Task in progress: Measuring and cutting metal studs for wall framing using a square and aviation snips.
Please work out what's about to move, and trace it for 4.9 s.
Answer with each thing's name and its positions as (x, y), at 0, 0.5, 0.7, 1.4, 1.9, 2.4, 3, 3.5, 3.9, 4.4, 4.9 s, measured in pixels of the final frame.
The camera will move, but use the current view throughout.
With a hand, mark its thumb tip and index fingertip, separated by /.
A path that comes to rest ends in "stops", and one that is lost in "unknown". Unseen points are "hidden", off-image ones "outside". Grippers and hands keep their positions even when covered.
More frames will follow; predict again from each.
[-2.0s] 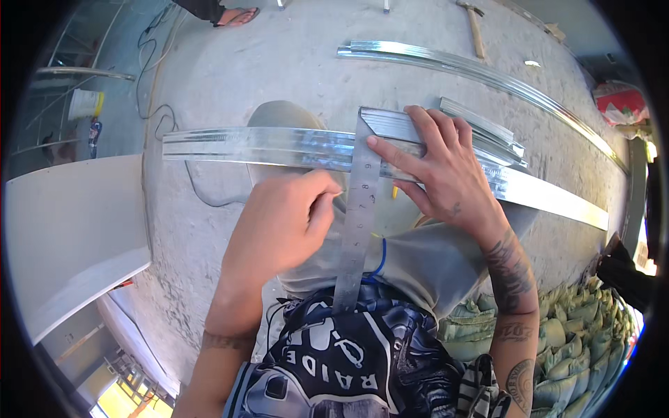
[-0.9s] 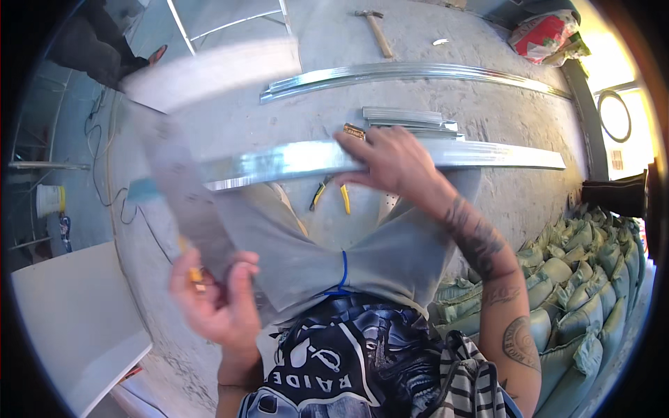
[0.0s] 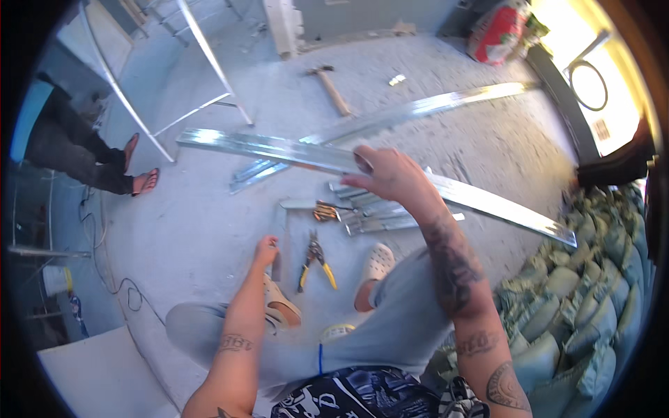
long metal stud: (392, 172) (338, 162) (309, 182) (288, 199) (315, 214) (309, 215) (306, 216) (307, 212) (304, 214) (299, 213) (296, 218)
yellow-handled aviation snips: (315, 258) (315, 258) (314, 260) (277, 278) (296, 283) (299, 281) (295, 284) (295, 278) (291, 277) (286, 276) (290, 268)
small orange pencil: (242, 247) (256, 242) stops
left hand: (282, 247)/(279, 238) (345, 273)/(313, 261) (336, 278)/(307, 265) (292, 309)/(276, 274) (305, 316)/(291, 273) (314, 316)/(297, 271) (318, 319)/(297, 268) (310, 308)/(300, 278) (309, 295)/(298, 280) (310, 286)/(295, 278) (307, 274)/(299, 279)
right hand: (347, 181)/(368, 167) (330, 177)/(346, 159) (313, 188)/(327, 178) (292, 213)/(309, 198) (313, 228)/(332, 204) (308, 232)/(330, 207) (307, 233)/(330, 210) (305, 230)/(326, 208) (302, 233)/(324, 211) (299, 232)/(320, 209) (294, 236)/(319, 217)

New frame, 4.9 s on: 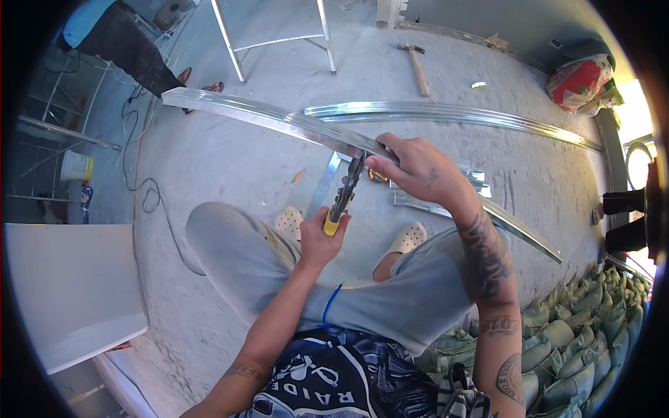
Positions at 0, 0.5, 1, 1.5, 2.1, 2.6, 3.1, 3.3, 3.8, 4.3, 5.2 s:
long metal stud: (371, 148) (365, 139) (372, 129) (353, 155) (338, 181) (349, 194) (344, 236) (345, 239) stops
yellow-handled aviation snips: (344, 196) (330, 192) (159, 242) (233, 261) (183, 158) (296, 96) (334, 143) (335, 151) (331, 156) (332, 160) (333, 166)
left hand: (348, 217)/(336, 219) (331, 222)/(327, 217) (192, 298)/(175, 278) (266, 273)/(255, 262) (153, 102)/(164, 59) outside/(296, 22) (326, 41)/(332, 67) (329, 53)/(336, 79) (324, 69)/(331, 93) (327, 79)/(331, 92) (321, 84)/(324, 98)
right hand: (366, 162)/(390, 158) (376, 161)/(398, 144) (375, 153)/(387, 133) (357, 164)/(358, 145) (330, 193)/(328, 173) (336, 211)/(349, 195) (347, 251)/(365, 231) (346, 253)/(363, 233) (343, 255)/(366, 237) (344, 256)/(367, 240) (347, 252)/(366, 234)

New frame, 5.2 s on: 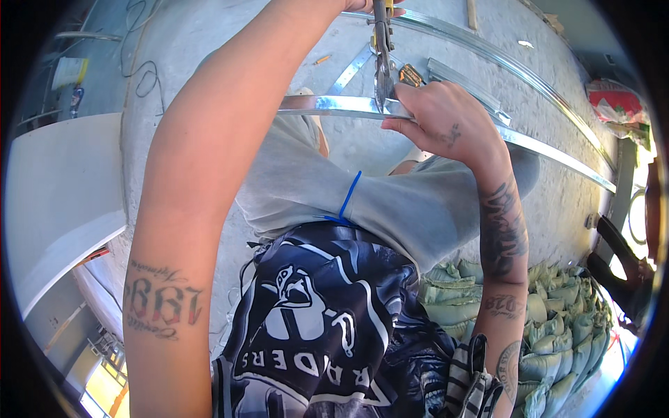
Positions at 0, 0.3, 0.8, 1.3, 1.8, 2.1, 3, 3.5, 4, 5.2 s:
long metal stud: (393, 109) (386, 111) (416, 52) (491, 44) (490, 61) (480, 66) (486, 45) (485, 55) (489, 70) (478, 73)
yellow-handled aviation snips: (383, 37) (377, 37) hidden outside (215, 53) (209, 139) (211, 159) (387, 109) (401, 107) (399, 121)
right hand: (387, 121)/(413, 106) (383, 120)/(406, 105) (437, 69)/(441, 49) (473, 42)/(494, 28) (477, 67)/(491, 53) (471, 84)/(477, 63) (475, 59)/(469, 11) (474, 72)/(478, 16) (473, 100)/(471, 28) (468, 100)/(451, 30)

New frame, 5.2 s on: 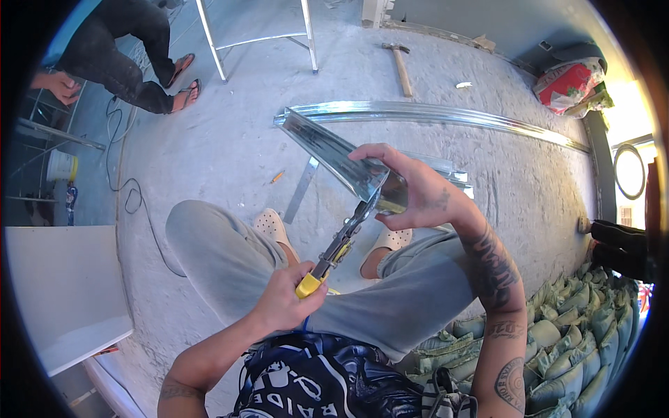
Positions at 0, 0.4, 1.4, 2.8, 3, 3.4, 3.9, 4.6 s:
long metal stud: (389, 191) (391, 195) (389, 201) (524, 118) (535, 124) (521, 136) (516, 120) (425, 130)
short cut piece of metal stud: hidden hidden hidden (443, 178) (488, 186) (488, 186) (488, 186) hidden
yellow-handled aviation snips: (337, 249) (337, 243) (335, 237) (388, 170) (426, 166) (340, 216) (342, 236) (344, 242)
left hand: (326, 291)/(319, 286) (327, 282)/(324, 271) (330, 273)/(320, 268) (369, 181)/(370, 166) (399, 176)/(400, 156) (329, 229)/(322, 216) (339, 259)/(327, 230) (324, 229)/(320, 227)
right hand: (386, 220)/(355, 159) (382, 217)/(355, 159) (384, 230)/(359, 167) (508, 127)/(547, 109) (518, 130)/(551, 122) (508, 134)/(531, 118) (492, 134)/(512, 114) (394, 119)/(409, 86)

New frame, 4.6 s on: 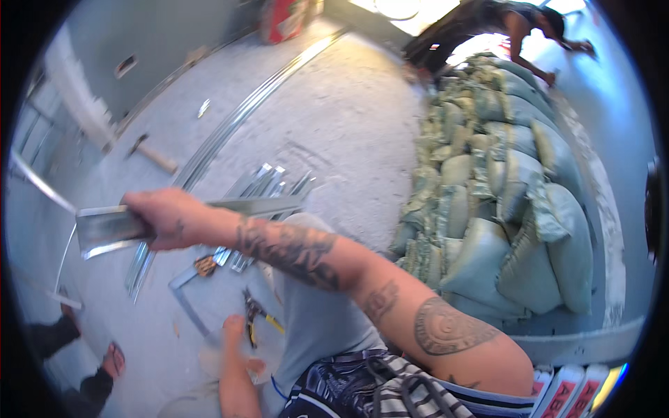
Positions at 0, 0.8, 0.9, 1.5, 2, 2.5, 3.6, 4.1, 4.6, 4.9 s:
long metal stud: (183, 216) (234, 214) (229, 219) (203, 235) (210, 227) (203, 222) (233, 198) (264, 196) (283, 267) (289, 255)
orange and black tape measure: (205, 266) (205, 266) (205, 266) (205, 266) (205, 266) (205, 266) (190, 277) (115, 286) (130, 346) outside
left hand: (245, 313)/(243, 314) (239, 305)/(237, 305) (238, 306)/(236, 306) (241, 307)/(236, 306) (194, 317)/(192, 319) (189, 324)/(183, 323) (200, 274)/(186, 271) (111, 276)/(114, 266) unknown
right hand: (160, 238)/(142, 207) (215, 241)/(189, 217) (213, 250)/(185, 225) (218, 263)/(191, 245) (222, 246)/(198, 214) (214, 240)/(197, 214) (182, 236)/(183, 219) (193, 250)/(178, 222) (233, 330)/(225, 318) (210, 377)/(182, 358)

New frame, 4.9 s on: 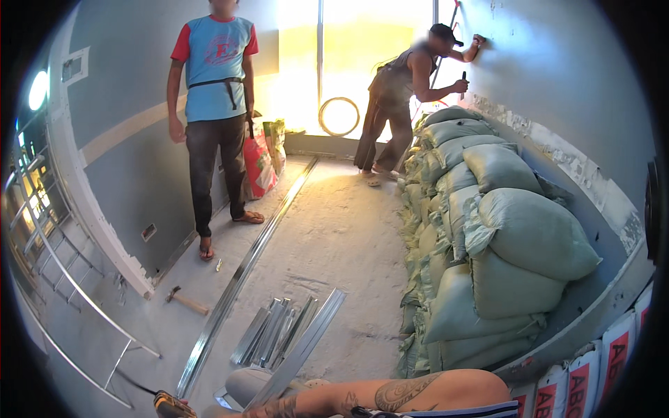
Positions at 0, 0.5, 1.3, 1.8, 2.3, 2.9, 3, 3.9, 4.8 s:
long metal stud: (295, 358) (301, 336) (291, 347) (292, 347) (291, 347) (291, 346) (292, 346) (287, 354) (287, 353)
orange and black tape measure: (170, 404) (183, 399) (194, 398) stops
left hand: outside/(169, 401) (188, 402)/(190, 400) (194, 393)/(204, 400) stops
right hand: outside (277, 407)/(255, 393) outside/(239, 404) stops

